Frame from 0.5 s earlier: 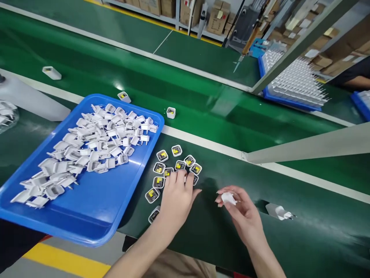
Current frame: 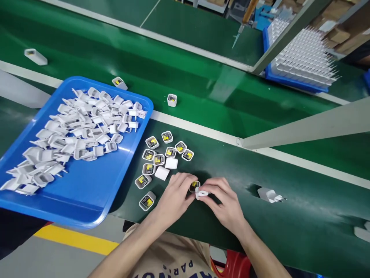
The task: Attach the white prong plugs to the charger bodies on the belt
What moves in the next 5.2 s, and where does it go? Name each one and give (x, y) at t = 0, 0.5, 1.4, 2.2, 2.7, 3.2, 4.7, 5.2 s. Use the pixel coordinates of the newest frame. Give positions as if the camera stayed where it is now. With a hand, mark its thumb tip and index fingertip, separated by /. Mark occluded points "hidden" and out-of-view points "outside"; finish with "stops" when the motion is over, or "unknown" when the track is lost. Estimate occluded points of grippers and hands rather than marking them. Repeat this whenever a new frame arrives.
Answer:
white prong plug: (202, 194) (201, 190) (204, 193) (244, 202) stops
white charger body: (194, 186) (198, 192) (201, 195) (236, 200) stops
white charger body: (172, 100) (172, 100) (172, 100) (211, 117) hidden hidden hidden (178, 182)
white charger body: (36, 56) (36, 56) (36, 56) (36, 56) (36, 56) hidden (201, 192) (203, 195)
white prong plug: hidden hidden hidden hidden hidden hidden (226, 207) (217, 204)
left hand: (193, 190)/(198, 182) (198, 192)/(203, 185) (193, 193)/(203, 184) (201, 221)/(206, 193) unknown
right hand: (203, 193)/(199, 191) (200, 188)/(195, 189) (199, 189)/(194, 190) (206, 114)/(214, 100) (155, 99)/(157, 98) (96, 83)/(87, 78) (223, 213)/(226, 200) (215, 203)/(215, 201)

